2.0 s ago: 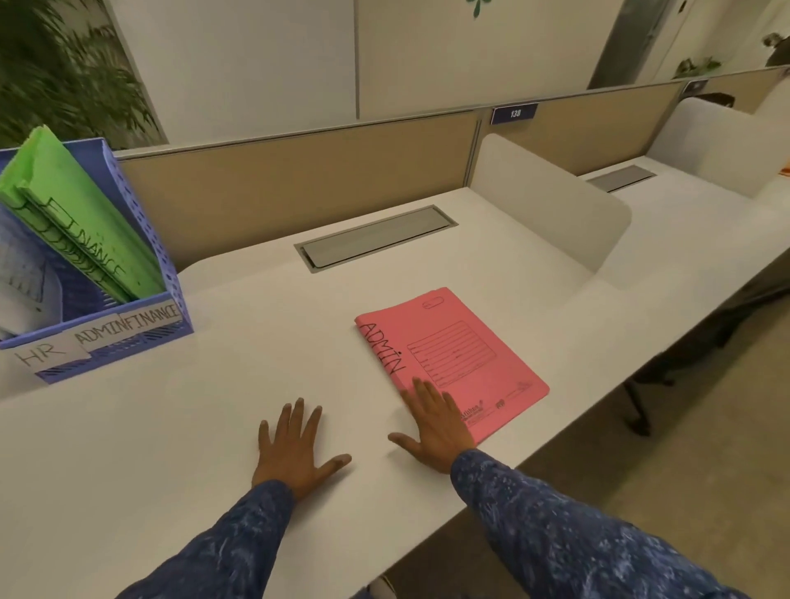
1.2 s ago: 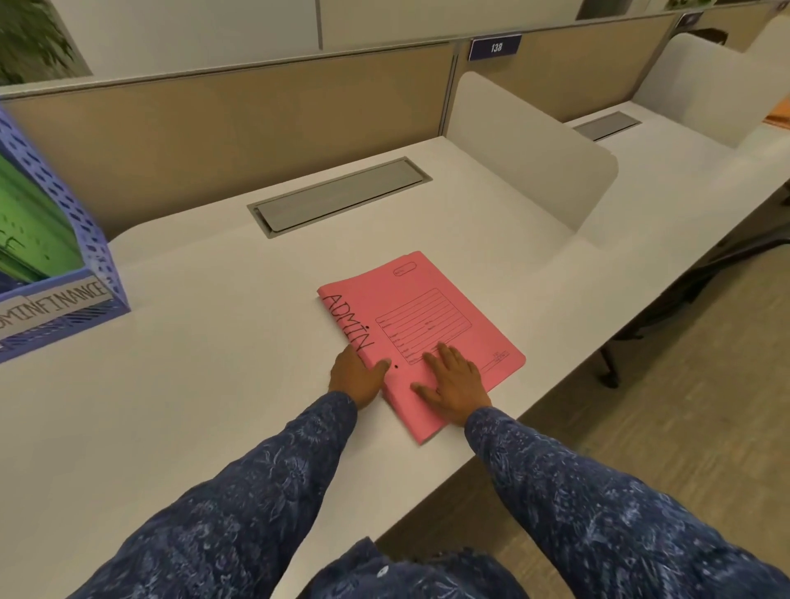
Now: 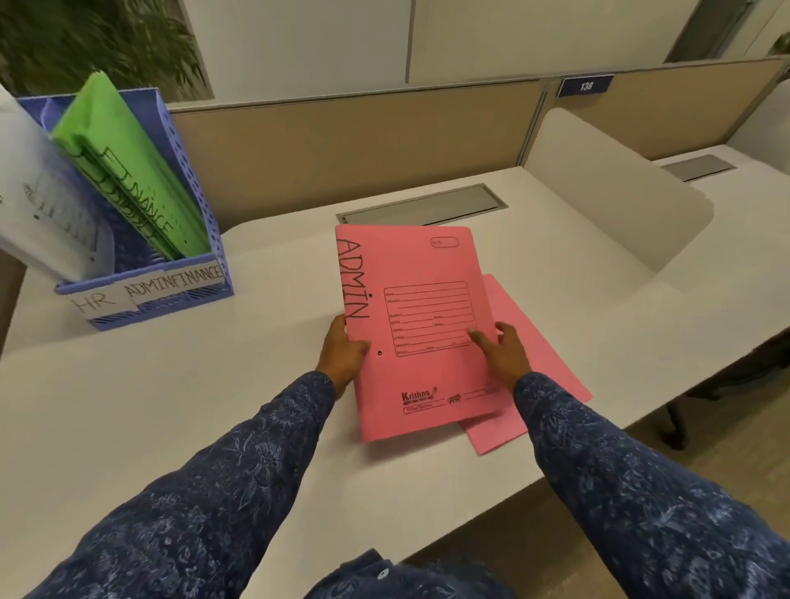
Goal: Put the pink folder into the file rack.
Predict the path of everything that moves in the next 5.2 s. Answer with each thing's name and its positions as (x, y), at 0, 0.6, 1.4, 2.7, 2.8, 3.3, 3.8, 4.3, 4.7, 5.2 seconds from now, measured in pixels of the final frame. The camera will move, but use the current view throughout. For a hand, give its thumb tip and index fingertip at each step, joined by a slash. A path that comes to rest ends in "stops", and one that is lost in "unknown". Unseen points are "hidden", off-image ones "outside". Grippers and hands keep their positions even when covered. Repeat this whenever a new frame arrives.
pink ADMIN folder with printed box: (423, 326) (251, 365) outside outside outside outside outside outside outside outside
left hand: (362, 346)/(358, 320) (173, 373)/(179, 364) outside outside outside outside outside outside (4, 151)/outside (21, 151)/outside
right hand: (467, 327)/(486, 327) (330, 362)/(334, 346) (116, 250)/(115, 229) (56, 280)/(85, 229) (57, 282)/(83, 232) (50, 315)/(74, 261) (63, 314)/(89, 265) (92, 275)/(107, 237) (112, 258)/(118, 230) (117, 252)/(134, 248)

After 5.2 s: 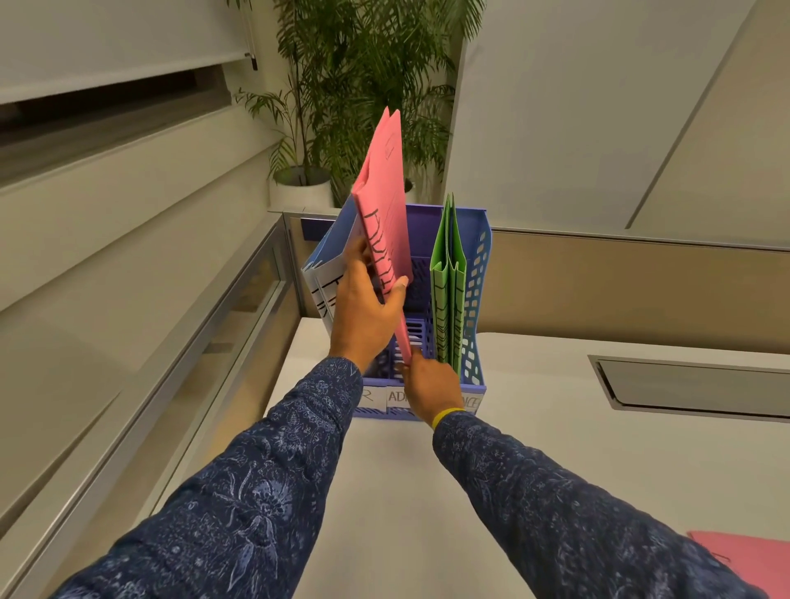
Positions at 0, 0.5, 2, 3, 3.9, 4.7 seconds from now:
pink ADMIN folder with printed box: (388, 228) (397, 282) (399, 347) stops
pink ADMIN folder with red print: (750, 562) (750, 562) (750, 562) (750, 562) outside outside
left hand: (402, 278)/(372, 234) (394, 301)/(364, 259) outside outside outside outside/(664, 564)
right hand: (402, 362)/(411, 357) (388, 378)/(406, 367) outside outside outside outside

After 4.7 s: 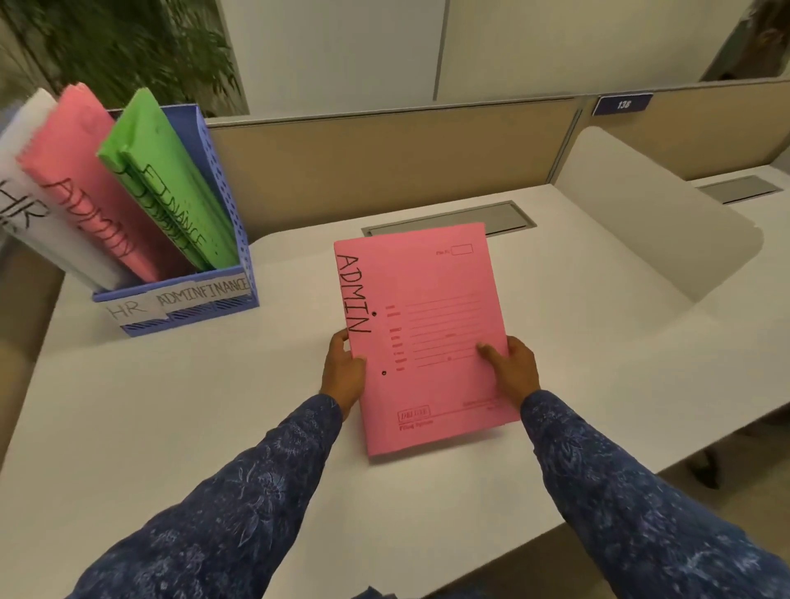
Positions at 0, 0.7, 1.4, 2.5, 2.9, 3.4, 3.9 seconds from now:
pink ADMIN folder with red print: (426, 336) (190, 367) outside (23, 144) (39, 147) (47, 140) (54, 136)
left hand: (370, 355)/(361, 330) (93, 378)/(96, 356) outside (8, 160)/outside (22, 166)/outside (30, 164)/outside (27, 153)/outside
right hand: (479, 341)/(486, 341) (269, 339)/(281, 325) (111, 242)/(120, 237) (124, 274)/(130, 240) (149, 272)/(157, 255) (170, 270)/(179, 265) (180, 269)/(182, 265)

